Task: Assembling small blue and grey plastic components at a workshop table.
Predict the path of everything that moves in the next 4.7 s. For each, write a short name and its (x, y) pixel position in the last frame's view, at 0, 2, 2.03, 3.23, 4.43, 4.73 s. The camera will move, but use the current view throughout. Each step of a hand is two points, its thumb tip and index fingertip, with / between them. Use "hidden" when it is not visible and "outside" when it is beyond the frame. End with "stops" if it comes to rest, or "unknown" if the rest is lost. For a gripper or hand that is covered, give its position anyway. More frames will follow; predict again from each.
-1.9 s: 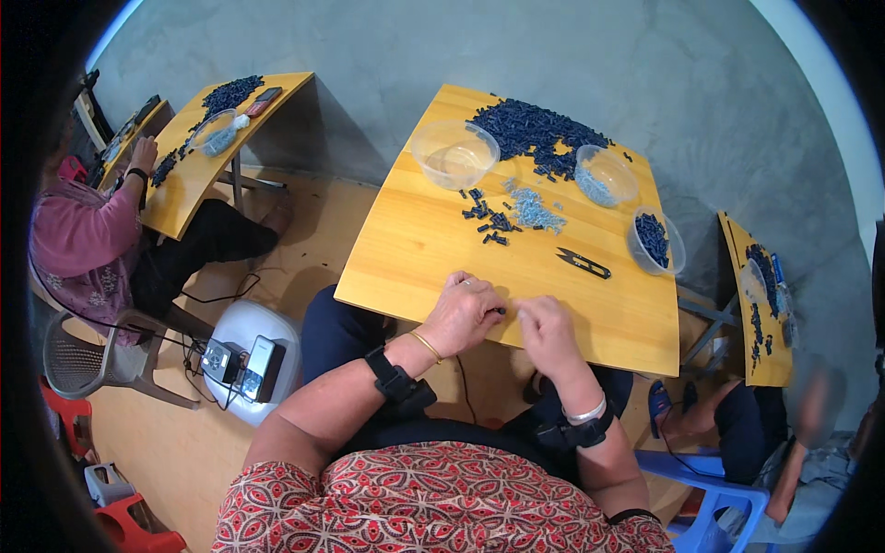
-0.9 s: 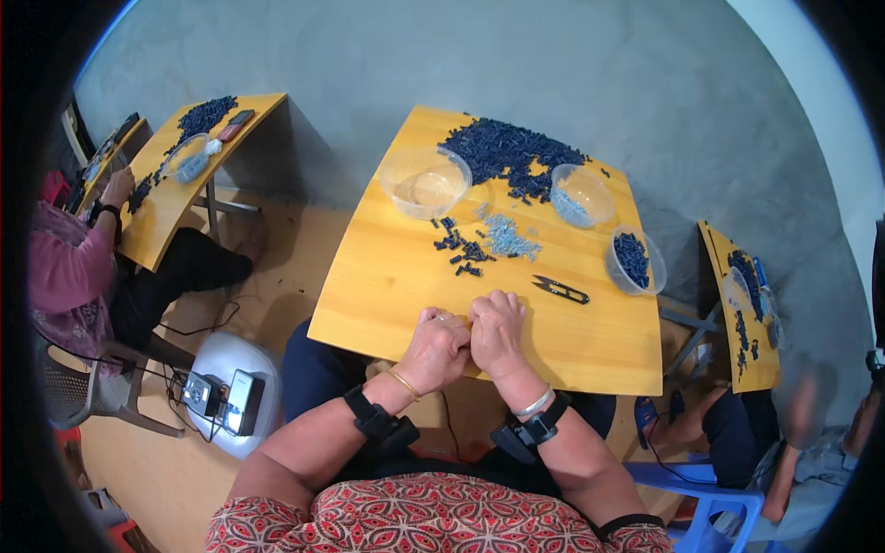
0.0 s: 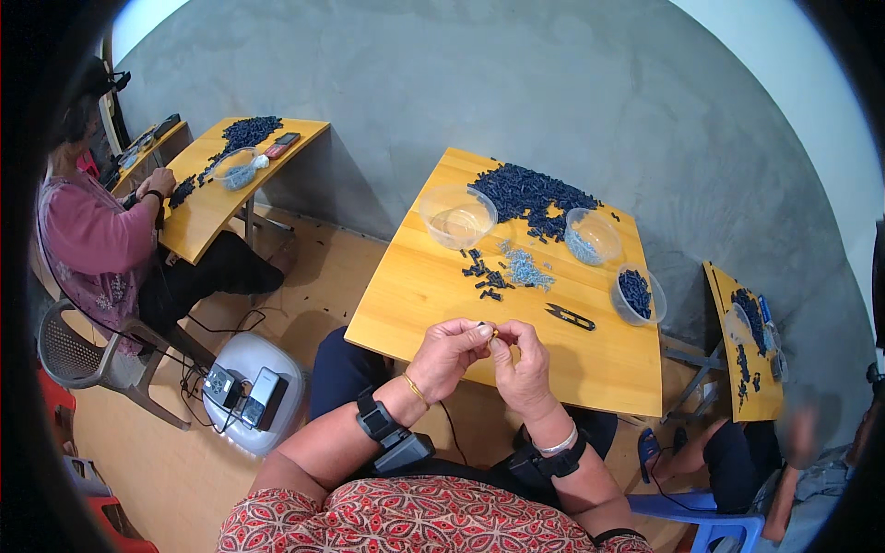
dark blue plastic sleeve: hidden hidden hidden hidden (423, 295) (437, 281)
left hand: (482, 330)/(487, 332) (443, 317)/(446, 321) (443, 318)/(447, 322) (440, 320)/(446, 321) (418, 294)/(428, 295) (433, 280)/(442, 281)
right hand: (494, 344)/(501, 332) (571, 284)/(574, 280) (557, 286)/(560, 282) (483, 290)/(481, 286) (492, 312)/(494, 311) (495, 308)/(497, 306)

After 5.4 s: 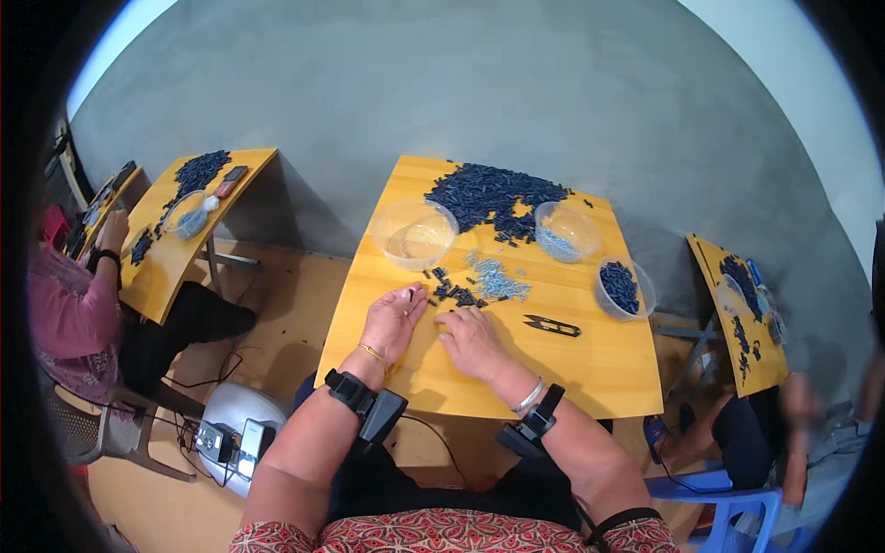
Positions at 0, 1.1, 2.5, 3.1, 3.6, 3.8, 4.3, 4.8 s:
black thread snips: (553, 326) (553, 326) (562, 314) (579, 320) stops
dark blue plastic sleeve: (412, 293) hidden (414, 294) (405, 334) (418, 345) (423, 346) (429, 351) (431, 350)
left hand: (403, 291)/(415, 289) (428, 289)/(434, 283) (407, 295)/(415, 291) (398, 333)/(408, 333) (409, 346)/(418, 344) (413, 346)/(423, 345) (417, 348)/(432, 353) (421, 349)/(438, 347)
right hand: (441, 340)/(438, 327) (435, 335)/(447, 296) (557, 325)/(560, 313) (527, 313)/(522, 305) (525, 312)/(522, 304) (517, 312)/(515, 308) (496, 335)/(496, 331) (467, 355)/(464, 349)

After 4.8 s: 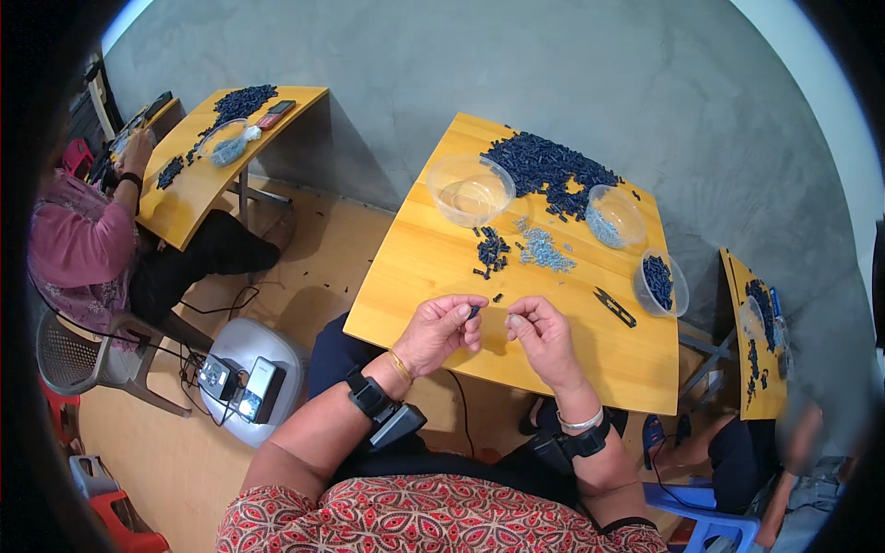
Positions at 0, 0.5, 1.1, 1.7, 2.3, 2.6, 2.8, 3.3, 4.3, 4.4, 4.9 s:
small grey plastic pin: (509, 319) (497, 317) (490, 312) (489, 313) (484, 308) (484, 309) (484, 310) (476, 302) (483, 307) stops
right hand: (509, 322)/(507, 315) (499, 316)/(497, 312) (495, 313)/(495, 310) (492, 315)/(494, 312) (498, 319)/(491, 309) (490, 326)/(481, 317) (510, 315)/(504, 307) (499, 304)/(501, 299) (494, 310)/(491, 300) (494, 310)/(491, 302) (502, 313)/(504, 305)

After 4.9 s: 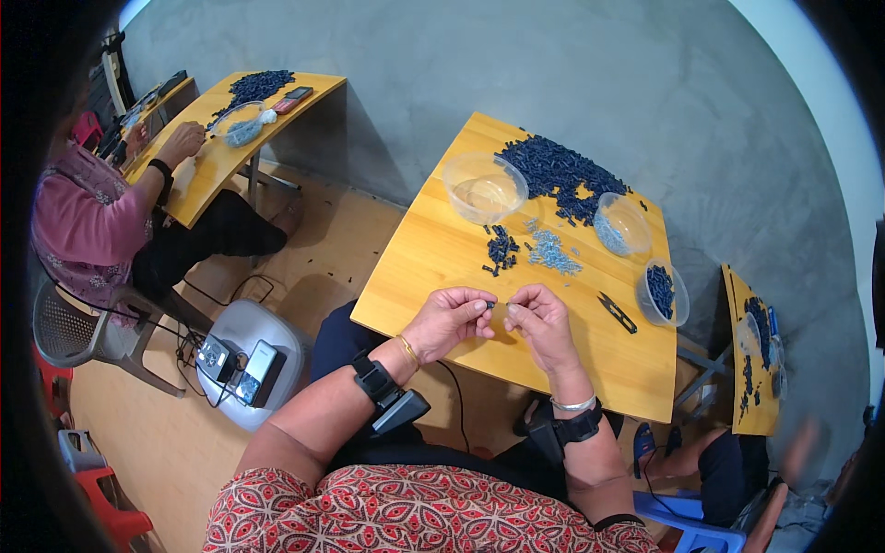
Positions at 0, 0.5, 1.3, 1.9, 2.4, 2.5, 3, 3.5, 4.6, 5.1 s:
dark blue plastic sleeve: (489, 304) (494, 308) (493, 315) (494, 315) (496, 315) (504, 319) (514, 333) hidden (520, 319) (526, 339)
dark blue plastic cap: hidden (505, 308) (500, 315) (500, 317) (502, 319) hidden hidden hidden hidden (535, 341)
left hand: (480, 305)/(491, 301) (484, 307)/(492, 305) (483, 314)/(489, 312) (486, 314)/(491, 312) (491, 318)/(497, 312) (498, 319)/(502, 314) (510, 338)/(510, 333) (501, 340)/(502, 339) (515, 323)/(513, 330) (512, 342)/(519, 338)
right hand: (509, 311)/(512, 303) (508, 314)/(508, 307) (505, 315)/(505, 315) (515, 316)/(511, 311) (506, 327)/(509, 324) (508, 329)/(512, 325) (521, 343)/(523, 340) (518, 314)/(511, 308) (526, 332)/(533, 323) (538, 343)/(540, 334)

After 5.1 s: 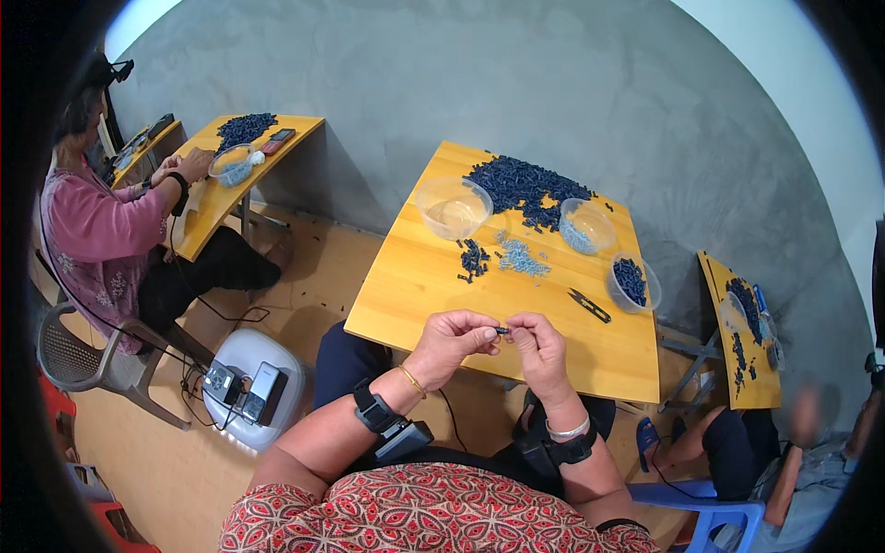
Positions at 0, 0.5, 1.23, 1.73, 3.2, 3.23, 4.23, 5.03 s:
dark blue plastic sleeve: (499, 330) (519, 330) hidden hidden hidden hidden hidden hidden
dark blue plastic cap: (506, 330) (525, 330) hidden hidden hidden hidden hidden hidden
left hand: (487, 334)/(493, 330) (484, 336)/(491, 333) (452, 315)/(457, 311) (450, 312)/(456, 309) (451, 313)/(457, 310) (450, 313)/(457, 310) (451, 310)/(458, 307) (421, 314)/(429, 317)
right hand: (511, 332)/(511, 325) (531, 330)/(533, 325) (500, 267)/(499, 264) (492, 265)/(491, 262) (492, 262)/(484, 254) (489, 260)/(483, 253) (488, 314)/(491, 313) (444, 300)/(444, 290)

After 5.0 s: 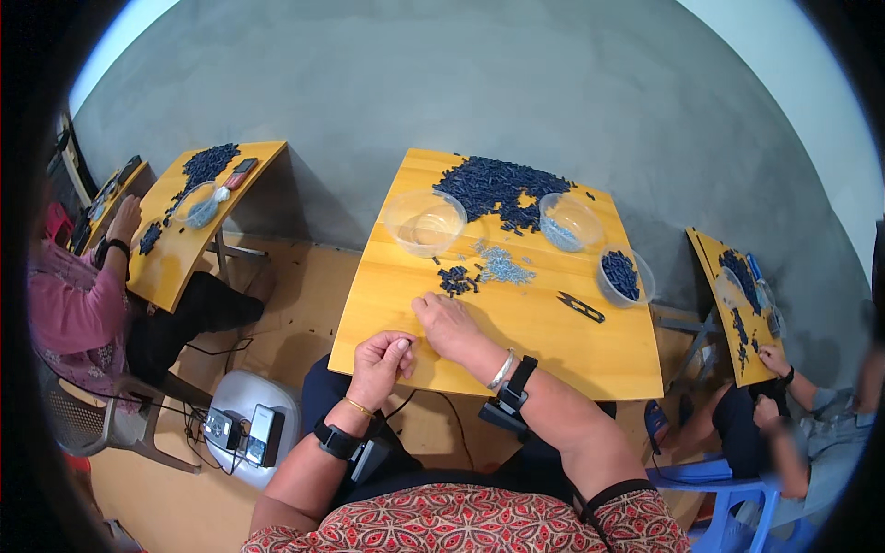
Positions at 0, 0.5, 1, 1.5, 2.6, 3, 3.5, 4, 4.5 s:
dark blue plastic sleeve: (446, 329) (436, 327) (448, 329) (462, 331) (501, 415) (502, 413) (502, 403) (493, 401) (486, 400)
left hand: (403, 343)/(412, 344) (427, 332)/(435, 331) (431, 337)/(436, 333) (451, 336)/(457, 334) (483, 419)/(508, 410) (477, 415)/(503, 413) (488, 411)/(501, 395) (484, 408)/(493, 396) (493, 413)/(499, 399)
right hand: (426, 322)/(424, 312) (517, 311)/(518, 303) (523, 302)/(521, 294) (535, 315)/(534, 307) (522, 412)/(526, 406) (526, 408)/(532, 404) (510, 406)/(518, 404) (509, 419)/(513, 418) (512, 421)/(518, 416)

